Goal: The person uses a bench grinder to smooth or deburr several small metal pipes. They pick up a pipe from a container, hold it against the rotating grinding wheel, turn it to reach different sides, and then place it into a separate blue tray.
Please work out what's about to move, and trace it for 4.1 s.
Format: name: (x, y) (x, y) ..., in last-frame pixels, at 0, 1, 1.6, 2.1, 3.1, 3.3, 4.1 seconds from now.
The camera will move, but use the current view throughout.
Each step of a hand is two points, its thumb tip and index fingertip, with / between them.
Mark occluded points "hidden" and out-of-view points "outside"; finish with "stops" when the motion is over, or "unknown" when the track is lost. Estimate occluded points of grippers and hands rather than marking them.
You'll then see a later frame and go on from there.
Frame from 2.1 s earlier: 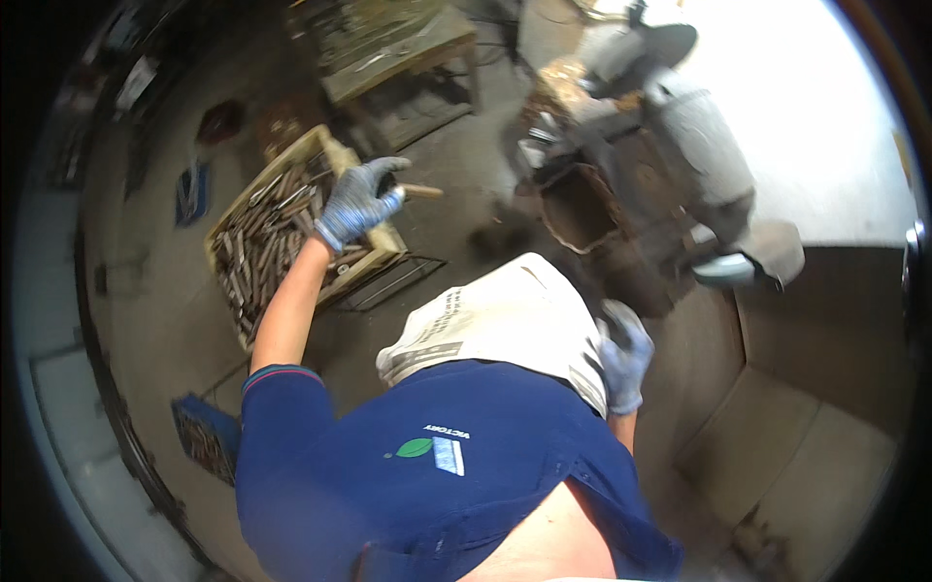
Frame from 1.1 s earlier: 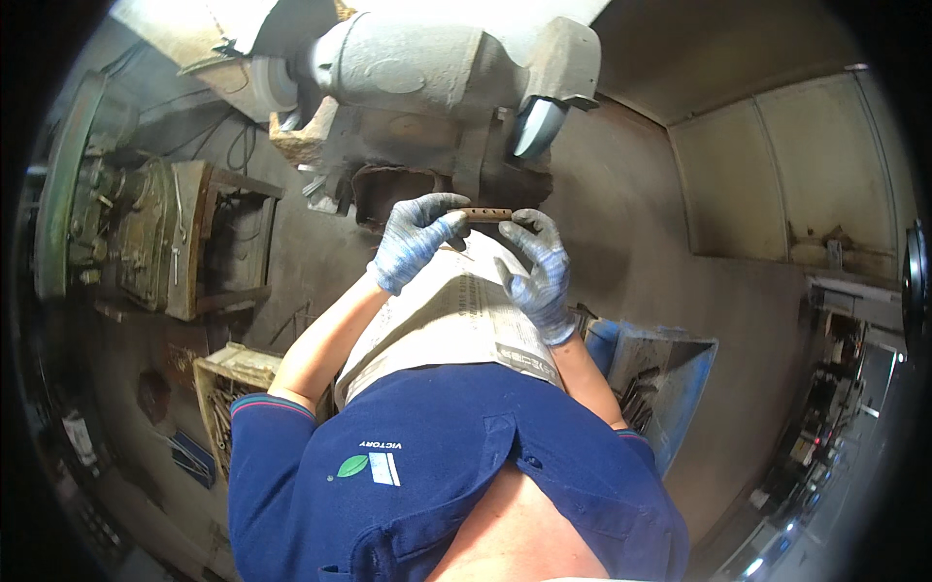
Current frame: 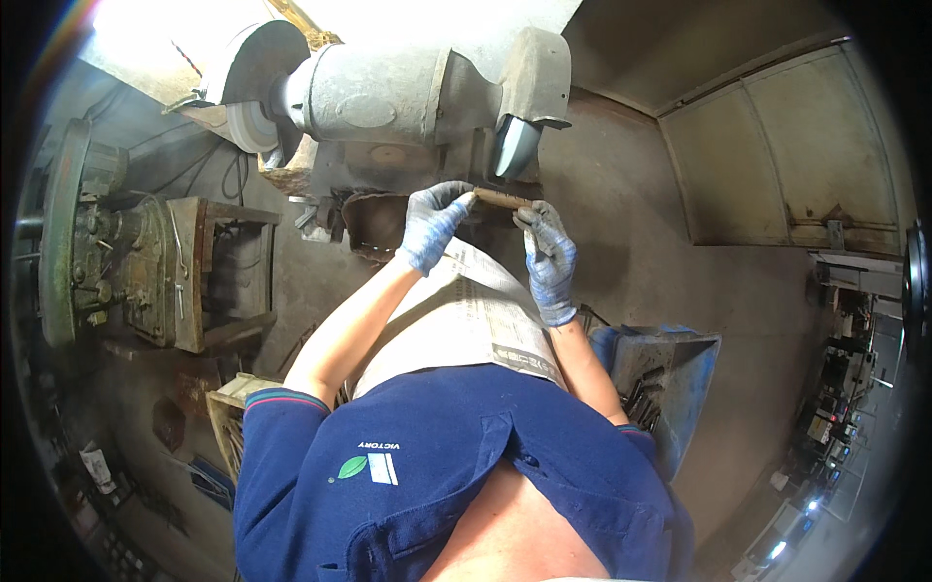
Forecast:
small perforated metal pipe: (502, 199) (489, 183) (510, 187) (480, 187) (503, 207) (502, 201) (488, 181)
left hand: (472, 197)/(474, 190) (469, 180)/(474, 178) (485, 178)/(490, 179) (451, 189)/(456, 186) (473, 207)/(476, 200) (471, 201)/(473, 197) (472, 181)/(476, 181)
right hand: (521, 231)/(522, 214) (516, 205)/(513, 196) (533, 202)/(524, 200) (509, 215)/(503, 202) (523, 253)/(527, 226) (525, 238)/(525, 217) (517, 206)/(514, 196)

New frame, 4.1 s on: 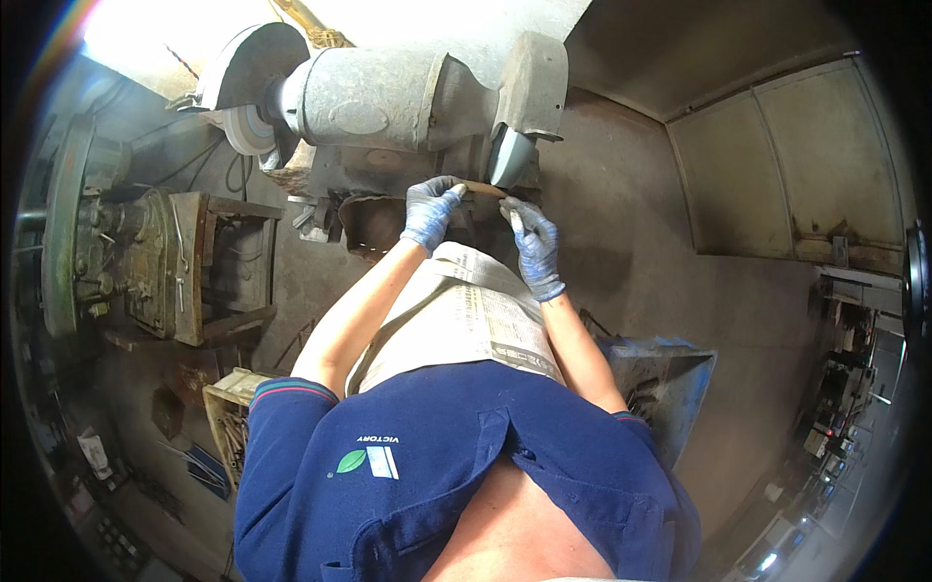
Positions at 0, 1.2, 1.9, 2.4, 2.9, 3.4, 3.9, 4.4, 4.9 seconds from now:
small perforated metal pipe: (482, 188) (531, 284) (642, 394) hidden hidden hidden hidden hidden hidden
small perforated metal pipe: hidden hidden hidden hidden (311, 430) (309, 423) (347, 377) (437, 301) (460, 251)
left hand: (466, 187)/(470, 187) (491, 278)/(499, 264) (441, 286)/(442, 277) (250, 397)/(248, 392) (298, 431)/(289, 423) (305, 428)/(301, 427) (339, 374)/(338, 360) (401, 312)/(421, 292) (433, 254)/(443, 244)
right hand: (512, 214)/(508, 203) (530, 337)/(551, 307) (632, 416)/(644, 408) (557, 317)/(557, 302) (510, 293)/(508, 280) (519, 308)/(516, 294) (386, 409)/(365, 382) (446, 328)/(425, 312) (480, 295)/(483, 270)

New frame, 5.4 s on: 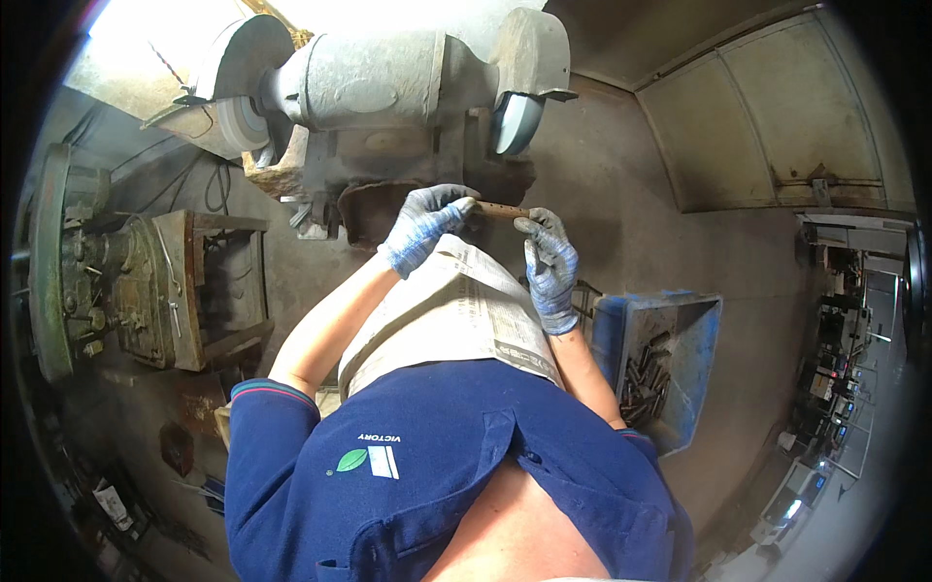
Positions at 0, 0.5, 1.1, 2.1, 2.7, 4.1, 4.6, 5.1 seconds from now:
small perforated metal pipe: (501, 210) (509, 175) (503, 164) (477, 159) (502, 204) (501, 164) (510, 168) (476, 158)
left hand: (467, 203)/(472, 198) (479, 177)/(480, 172) (482, 162)/(486, 160) (459, 159)/(462, 159) (462, 195)/(469, 203) (481, 163)/(483, 161) (490, 163)/(492, 162) (457, 158)/(459, 158)
right hand: (521, 239)/(520, 222) (532, 202)/(530, 186) (529, 185)/(527, 174) (511, 181)/(502, 172) (530, 261)/(532, 218) (530, 183)/(526, 174) (536, 180)/(528, 179) (509, 176)/(499, 169)

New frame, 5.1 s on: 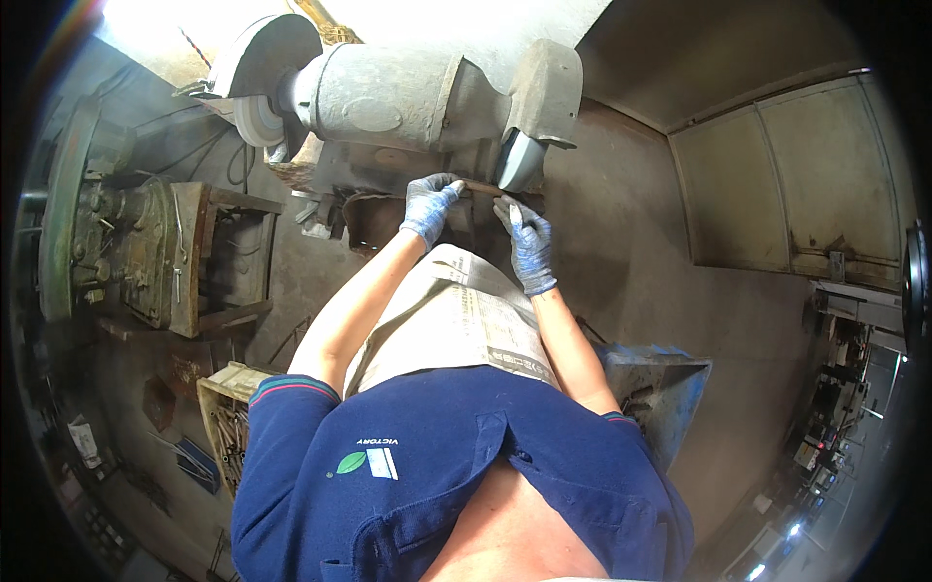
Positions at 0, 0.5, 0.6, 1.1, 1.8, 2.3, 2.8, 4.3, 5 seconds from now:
small perforated metal pipe: (482, 188) (499, 244) (506, 256) (599, 330) hidden hidden hidden hidden hidden
small perforated metal pipe: hidden hidden hidden hidden hidden hidden hidden (444, 291) (489, 232)
left hand: (463, 184)/(466, 184) (465, 247)/(469, 234) (470, 257)/(474, 245) (470, 274)/(470, 264) (247, 409)/(242, 400) (293, 408)/(287, 410) (287, 420)/(284, 419) (462, 267)/(480, 261) (464, 236)/(467, 226)
right hand: (512, 210)/(503, 201) (515, 289)/(522, 261) (517, 304)/(526, 275) (596, 371)/(604, 353) (552, 306)/(549, 295) (503, 293)/(497, 280) (513, 305)/(509, 295) (467, 306)/(467, 292) (536, 258)/(519, 245)

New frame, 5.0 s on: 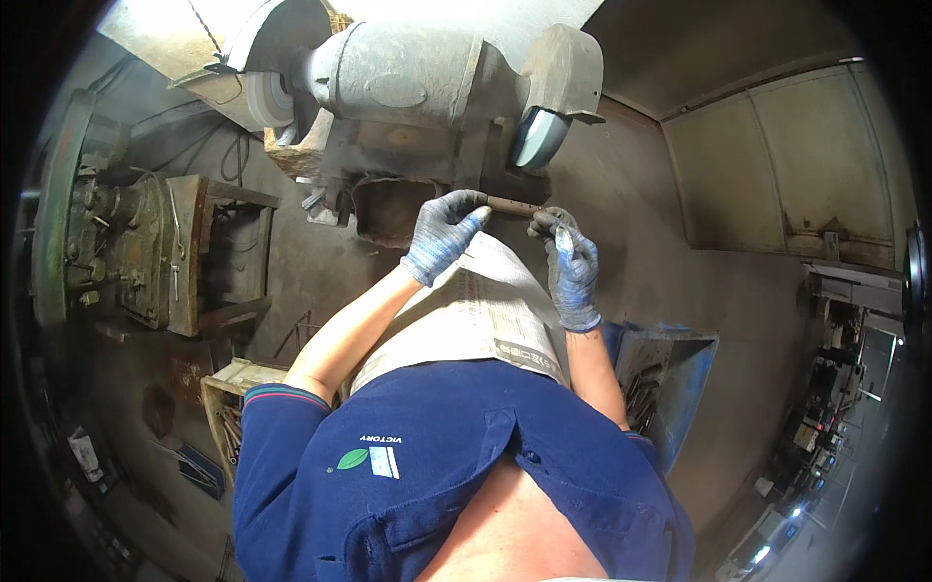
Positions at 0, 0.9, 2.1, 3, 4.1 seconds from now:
small perforated metal pipe: (511, 207) (525, 178) (498, 170) (526, 217) (507, 172)
left hand: (486, 212)/(487, 203) (508, 174)/(513, 173) (474, 170)/(478, 170) (494, 196)/(494, 207) (488, 167)/(491, 170)
right hand: (560, 230)/(542, 219) (553, 200)/(547, 192) (530, 193)/(521, 184) (539, 273)/(551, 235) (533, 197)/(527, 186)

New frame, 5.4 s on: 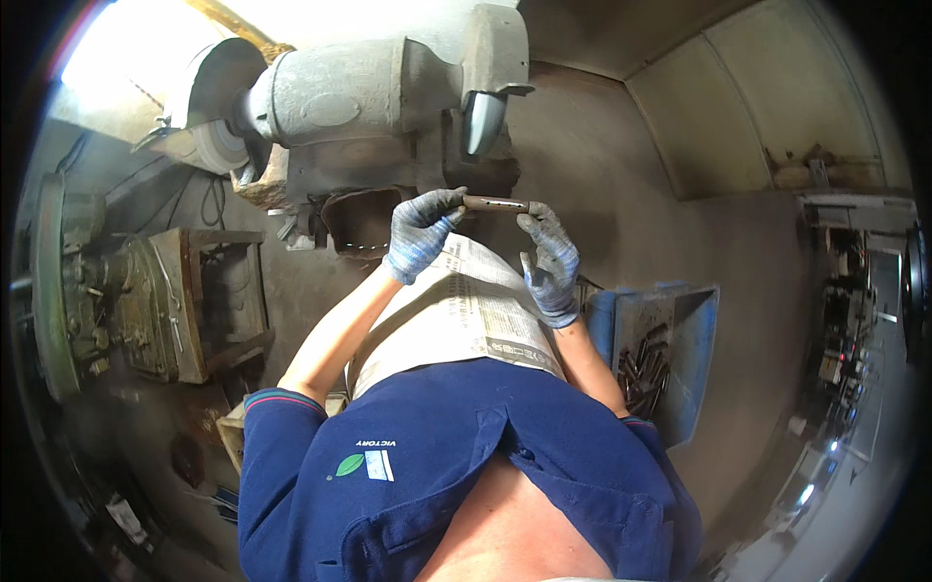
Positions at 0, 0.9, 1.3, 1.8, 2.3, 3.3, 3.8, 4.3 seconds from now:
small perforated metal pipe: hidden hidden hidden hidden hidden (416, 339) (462, 248) (474, 211)
left hand: (460, 211)/(463, 197) (328, 282)/(330, 279) (277, 436)/(274, 433) (307, 448)/(294, 439) (312, 428)/(303, 426) (414, 311)/(421, 274) (415, 266)/(417, 249) (445, 211)/(449, 205)
right hand: (516, 251)/(520, 219) (656, 334)/(661, 335) (552, 262)/(548, 253) (517, 249)/(512, 240) (523, 258)/(518, 250) (443, 325)/(431, 323) (507, 259)/(492, 253) (509, 233)/(499, 223)

